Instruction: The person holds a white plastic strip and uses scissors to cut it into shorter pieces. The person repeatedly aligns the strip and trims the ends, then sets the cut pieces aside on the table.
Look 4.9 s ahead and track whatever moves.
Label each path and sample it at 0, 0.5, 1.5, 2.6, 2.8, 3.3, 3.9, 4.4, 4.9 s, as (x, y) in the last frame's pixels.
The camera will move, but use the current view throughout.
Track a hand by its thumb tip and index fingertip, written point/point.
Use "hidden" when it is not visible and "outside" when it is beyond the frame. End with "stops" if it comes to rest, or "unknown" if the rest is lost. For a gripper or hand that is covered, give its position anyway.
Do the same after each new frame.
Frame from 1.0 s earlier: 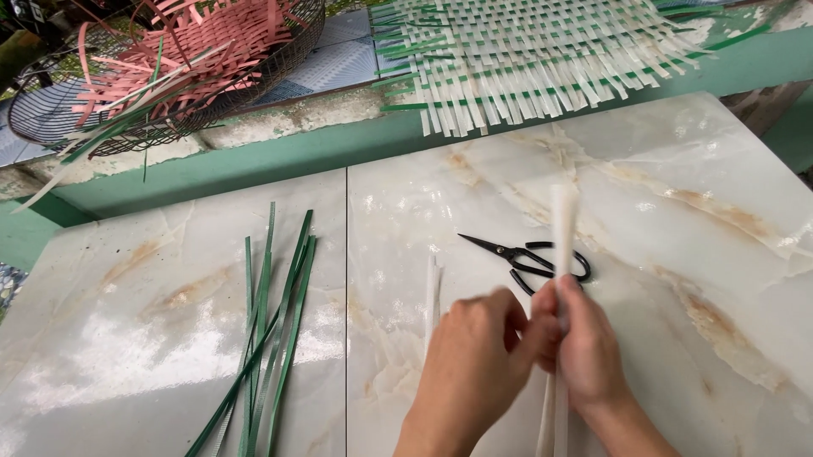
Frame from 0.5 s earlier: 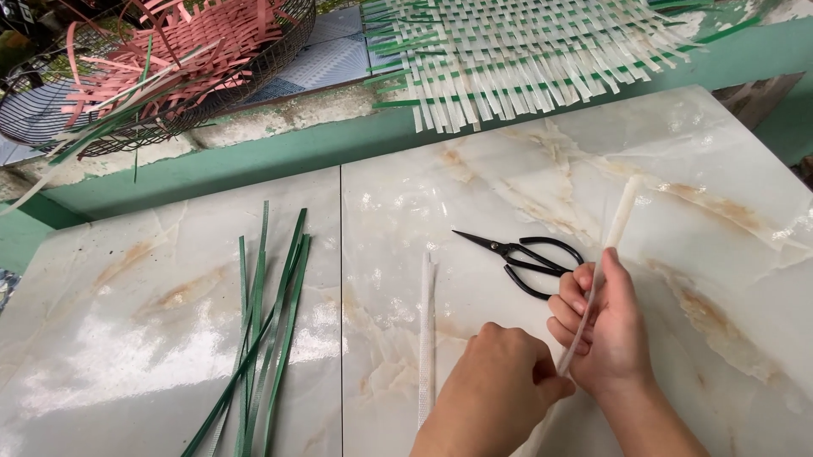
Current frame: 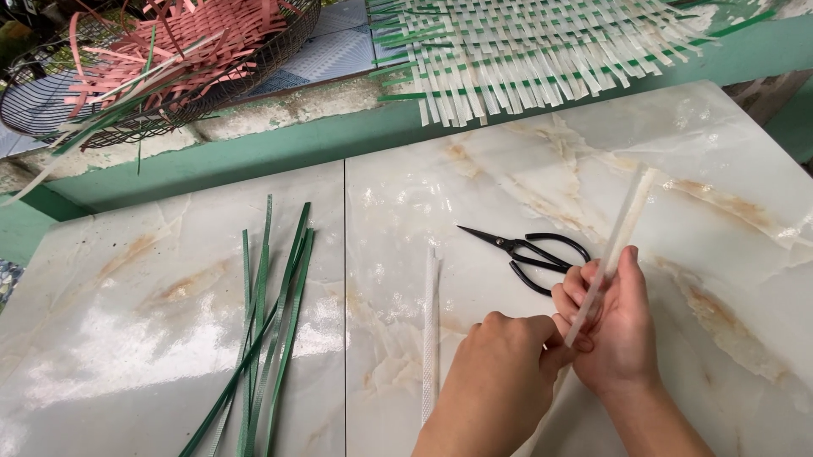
bundle of white plastic strips: (591, 300) (587, 296) (590, 296) (576, 302) (577, 302) (583, 301) (625, 308) stops
left hand: (561, 348)/(542, 370) (546, 345)/(540, 333) (568, 366)/(562, 328) (566, 389)/(548, 401) (570, 390)/(551, 398) (571, 387)/(553, 411) (572, 388)/(552, 378) (576, 398)/(557, 387) (564, 395)/(548, 401)
right hand: (629, 244)/(598, 294) (621, 251)/(590, 295) (618, 251)/(584, 285) (587, 253)/(550, 267) (585, 255)/(549, 266) (604, 249)/(561, 265) (681, 247)/(638, 268) (657, 241)/(621, 267) (665, 243)/(627, 267)

